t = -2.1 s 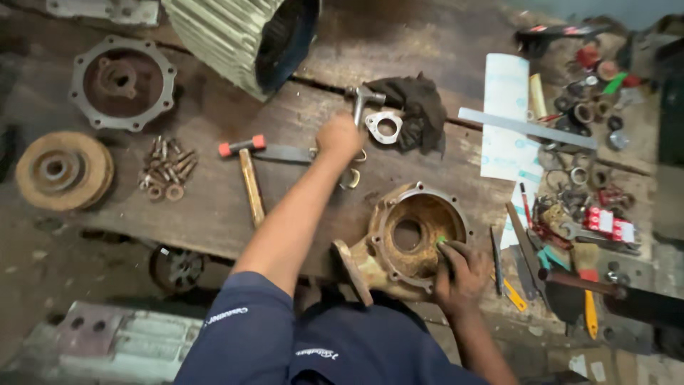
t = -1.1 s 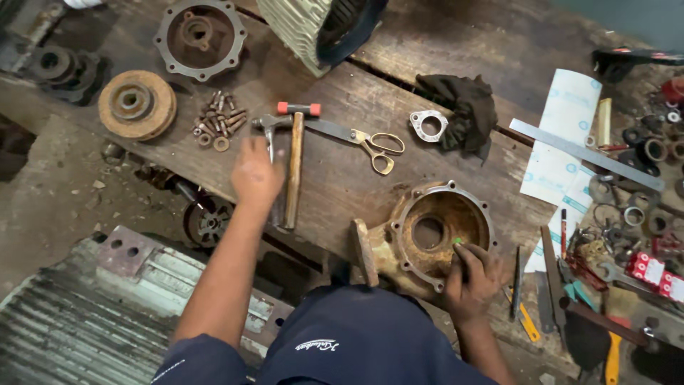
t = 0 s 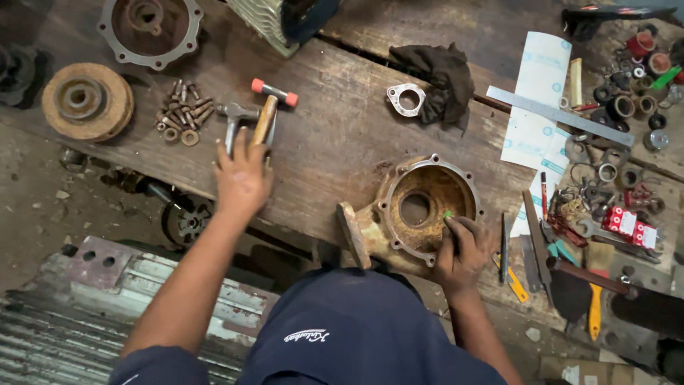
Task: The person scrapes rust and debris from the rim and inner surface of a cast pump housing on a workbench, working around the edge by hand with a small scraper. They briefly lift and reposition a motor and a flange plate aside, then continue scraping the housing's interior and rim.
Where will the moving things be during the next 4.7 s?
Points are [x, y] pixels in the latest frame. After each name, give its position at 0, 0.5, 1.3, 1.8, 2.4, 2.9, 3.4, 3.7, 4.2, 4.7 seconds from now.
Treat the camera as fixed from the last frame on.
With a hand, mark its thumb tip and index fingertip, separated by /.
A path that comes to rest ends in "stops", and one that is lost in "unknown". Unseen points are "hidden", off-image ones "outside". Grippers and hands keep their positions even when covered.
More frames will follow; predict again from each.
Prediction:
green sandpaper piece: [448, 215] [446, 216] [462, 212] [472, 210] [458, 219] [455, 218] [463, 213] stops
steel hammer: [230, 141] [230, 141] [230, 141] [230, 141] [230, 141] [230, 141] [233, 121] [268, 139] [334, 138] [325, 151]
red-tipped mallet with wooden handle: [262, 128] [248, 136] [248, 136] [248, 136] [248, 136] [248, 136] [258, 126] [300, 134] [354, 150] [350, 153]
brass-handled scissors: [267, 144] [251, 163] [251, 163] [251, 163] [251, 163] [251, 163] [255, 177] [273, 177] [304, 178] [336, 179]
dark rag: [441, 81] [449, 85] [26, 138] outside [9, 37] [32, 67] stops
small oval metal flange: [406, 99] [406, 99] [406, 99] [406, 99] [406, 99] [367, 137] [336, 152] [336, 152] [376, 162] [376, 161]
round flange plate with bolt holes: [150, 19] [150, 19] [150, 19] [150, 19] [150, 19] [150, 19] [150, 19] [150, 19] [150, 19] [207, 67]
left hand: [272, 170]/[264, 146] [428, 121]/[457, 71] [44, 141]/outside [9, 11]/outside [393, 118]/[390, 62] [368, 152]/[365, 121] [274, 156]/[232, 109] [307, 159]/[278, 117] [358, 177]/[343, 127] [252, 93]/[191, 26]
right hand: [448, 232]/[448, 221] [446, 234]/[447, 222] [461, 224]/[462, 217] [473, 225]/[475, 218] [456, 232]/[459, 221] [454, 233]/[456, 222] [462, 225]/[463, 218] stops

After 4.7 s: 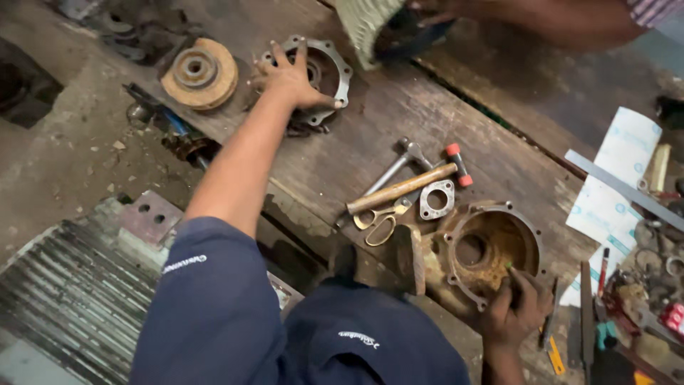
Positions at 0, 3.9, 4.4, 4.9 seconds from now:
green sandpaper piece: [510, 268] hidden [489, 260] [487, 293]
round flange plate with bolt holes: [306, 77] [371, 123] stops
grey metal motor box: hidden outside [308, 28] hidden
left hand: [336, 108]/[299, 37] outside [426, 230]/[434, 190] [442, 239]/[440, 212]
right hand: [508, 279]/[511, 271] [499, 288]/[505, 281] [492, 281]/[498, 270] [489, 315]/[490, 295]

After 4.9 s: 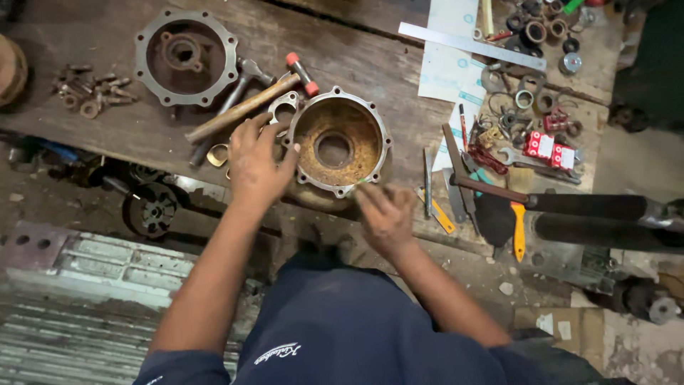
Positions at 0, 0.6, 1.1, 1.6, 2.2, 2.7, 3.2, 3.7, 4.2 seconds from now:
green sandpaper piece: [360, 185] hidden hidden [366, 202] [389, 222] [349, 196] [370, 200] [401, 176] [373, 187]
left hand: [297, 149]/[283, 123] [303, 155]/[290, 125] [305, 156]/[291, 124] [363, 188]/[358, 174] [343, 184]/[338, 174] [303, 174]/[296, 145] [302, 174]/[304, 162] [300, 175]/[303, 163] [313, 166]/[301, 137]
right hand: [372, 205]/[360, 185] [367, 218]/[357, 198] [363, 212]/[355, 189] [379, 222]/[372, 204] [391, 238]/[387, 227] [363, 221]/[352, 203] [387, 203]/[376, 198] [398, 204]/[383, 193] [398, 200]/[383, 184]

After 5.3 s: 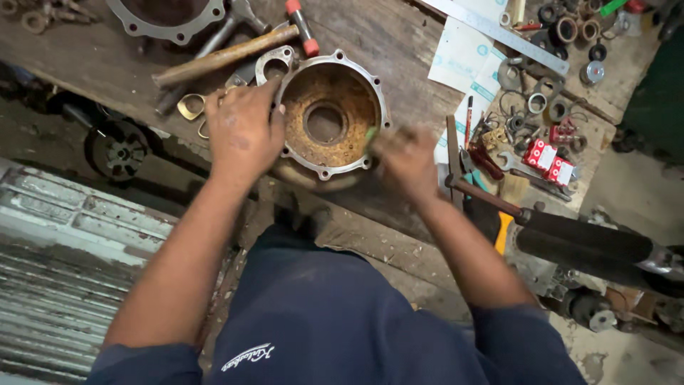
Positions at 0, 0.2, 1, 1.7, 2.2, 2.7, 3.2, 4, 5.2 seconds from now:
rusty cast pump housing: [327, 121] [328, 121] [327, 120] [327, 119] [324, 117] [339, 131] stops
green sandpaper piece: [371, 136] [376, 142] [387, 118] [379, 143] [345, 169] [399, 171] [363, 181] [353, 179] [362, 181]
left hand: [279, 112]/[275, 77] [279, 112]/[273, 78] [281, 111]/[274, 78] [273, 109]/[271, 76] [238, 176]/[239, 100] [311, 229]/[307, 194] [300, 125]/[296, 82] [296, 123]/[302, 89] [298, 118]/[303, 85]
right hand: [388, 152]/[376, 141] [392, 149]/[382, 139] [396, 146]/[383, 135] [376, 175]/[370, 158] [356, 191]/[348, 166] [398, 180]/[397, 169] [371, 192]/[368, 176] [358, 191]/[362, 183] [373, 190]/[367, 174]

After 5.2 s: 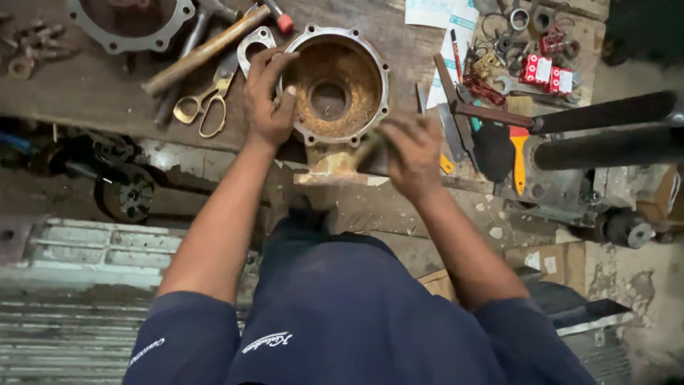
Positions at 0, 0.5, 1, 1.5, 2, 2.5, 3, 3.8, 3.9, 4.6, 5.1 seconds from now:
green sandpaper piece: [372, 136] [389, 124] [406, 112] [379, 120] [379, 114] [378, 116] [374, 123] [367, 135] [367, 137] [418, 139] [459, 140]
right hand: [385, 143]/[375, 126] [383, 131]/[376, 117] [407, 119]/[399, 108] [392, 130]/[380, 116] [380, 137]/[373, 123] [383, 146]/[373, 127] [384, 135]/[376, 126] [381, 141]/[372, 128] [381, 140]/[371, 126] [454, 148]/[453, 138] [459, 152]/[465, 143]

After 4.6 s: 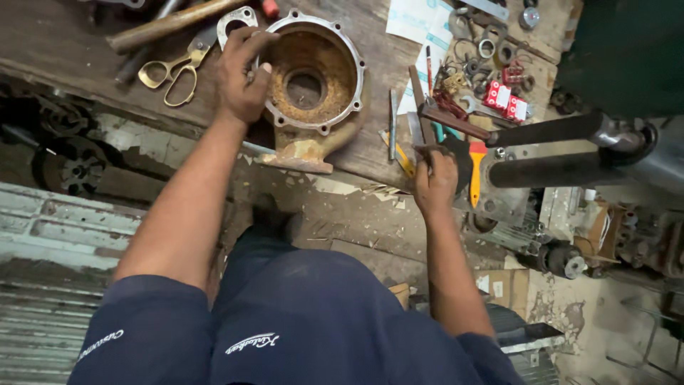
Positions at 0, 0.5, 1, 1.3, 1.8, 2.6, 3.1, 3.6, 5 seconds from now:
green sandpaper piece: [382, 133] [413, 137] stops
flat steel scraper blade: [419, 153] [419, 153] [419, 153] [419, 153] [419, 153] [419, 153] [410, 173] [409, 173] [424, 171]
right hand: [419, 157]/[419, 148] [423, 162]/[429, 154] [417, 174]/[425, 170] [417, 176]/[421, 168] [410, 192]/[424, 179] [406, 196]/[416, 179] [401, 197]/[413, 181] [405, 196]/[413, 182] [421, 187]/[431, 186]

